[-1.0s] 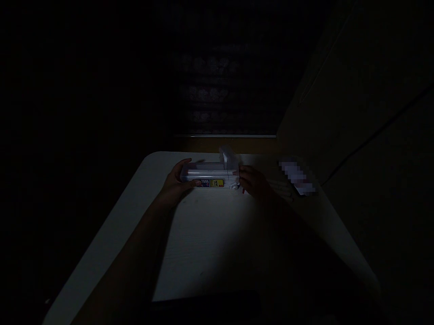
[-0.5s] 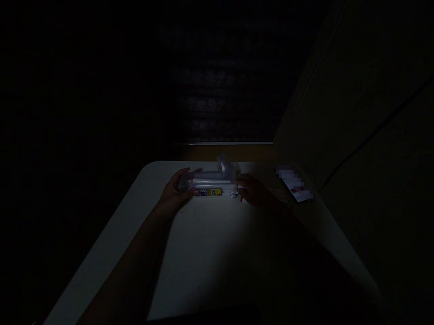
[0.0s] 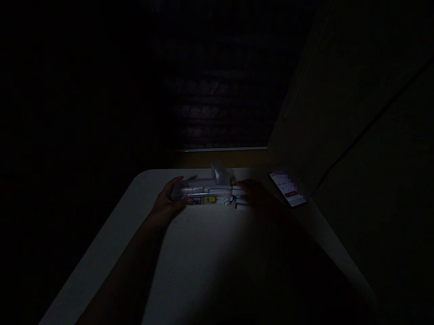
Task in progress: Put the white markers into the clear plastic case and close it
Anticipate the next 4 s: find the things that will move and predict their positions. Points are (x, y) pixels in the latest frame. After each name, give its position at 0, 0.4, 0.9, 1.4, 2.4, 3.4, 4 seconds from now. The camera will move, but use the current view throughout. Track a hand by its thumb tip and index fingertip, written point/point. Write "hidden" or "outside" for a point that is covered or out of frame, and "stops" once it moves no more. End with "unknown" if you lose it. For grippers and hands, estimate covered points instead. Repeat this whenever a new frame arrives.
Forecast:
clear plastic case: (203, 190) (203, 190) (202, 190) (201, 191) (200, 189) (197, 188) (195, 187)
white marker with light blue cap: (218, 188) (253, 181) (249, 188) hidden hidden (253, 188) (253, 188)
pair of white markers: hidden hidden hidden (211, 190) (253, 183) (248, 177) hidden
right hand: (239, 195)/(236, 186) (260, 185)/(260, 176) (249, 190)/(249, 181) (233, 197)/(229, 186) (270, 170)/(269, 166) (252, 180)/(253, 172) (232, 193)/(223, 185)

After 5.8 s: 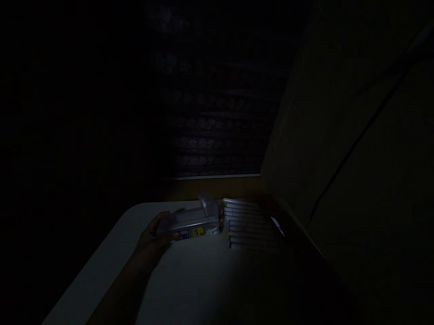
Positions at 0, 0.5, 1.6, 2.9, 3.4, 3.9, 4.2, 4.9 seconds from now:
clear plastic case: (190, 223) (190, 224) (186, 222) (185, 220) (189, 217) (184, 214) stops
left hand: (179, 237)/(169, 213) (179, 237)/(170, 213) (175, 234)/(166, 213) (174, 230)/(164, 213) (178, 232)/(170, 219) (191, 238)/(180, 222) stops
right hand: (249, 198)/(249, 191) (237, 204)/(237, 196) unknown

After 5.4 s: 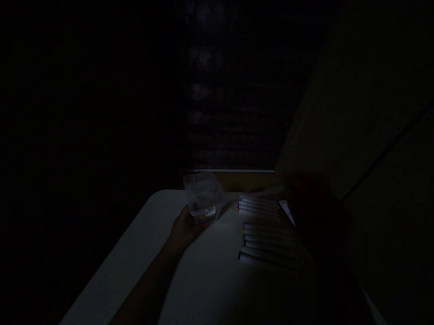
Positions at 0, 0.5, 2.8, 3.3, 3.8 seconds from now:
white marker with light blue cap: (266, 192) (237, 202) (218, 213) hidden hidden
white marker with pink cap: (264, 227) (264, 227) (263, 224) (271, 203) (226, 213)
right hand: (287, 192)/(278, 178) (262, 204)/(253, 194) (238, 215)/(238, 207) (282, 198)/(277, 182) (236, 214)/(227, 212)

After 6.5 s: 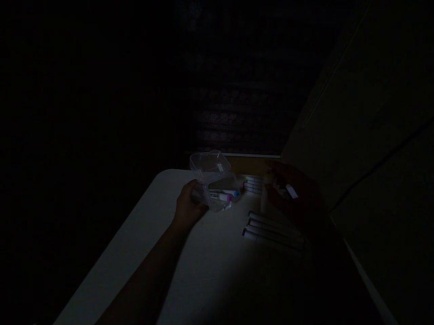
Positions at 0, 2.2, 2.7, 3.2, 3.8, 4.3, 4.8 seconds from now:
white marker with yellow cap: (275, 181) hidden (218, 199) stops
white marker with green cap: (273, 221) (273, 223) (273, 220) (278, 199) (265, 195) (253, 192) (234, 205)
right hand: (269, 185)/(261, 164) (260, 221)/(253, 220) (255, 222)/(251, 217) (261, 201)/(254, 195) (275, 191)/(278, 171) (265, 195)/(267, 185) (243, 207)/(239, 198)

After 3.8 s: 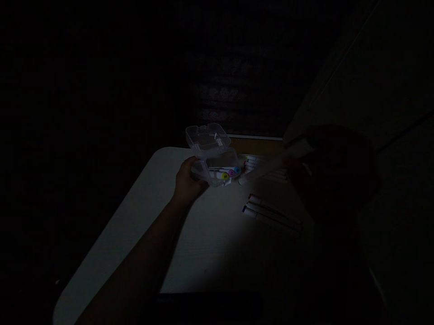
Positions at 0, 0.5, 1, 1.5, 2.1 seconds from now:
white marker with green cap: (271, 164) (258, 161) (237, 174) (230, 183) (216, 179)
right hand: (284, 159)/(290, 135) (272, 163)/(275, 153) (247, 176)/(243, 167) (233, 191)/(226, 182) (237, 190)/(229, 180)

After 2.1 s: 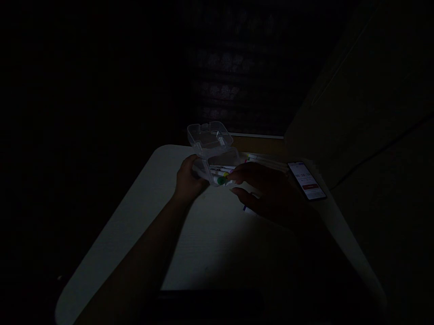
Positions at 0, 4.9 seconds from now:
right hand: (236, 189)/(229, 180) (259, 189)/(252, 184)

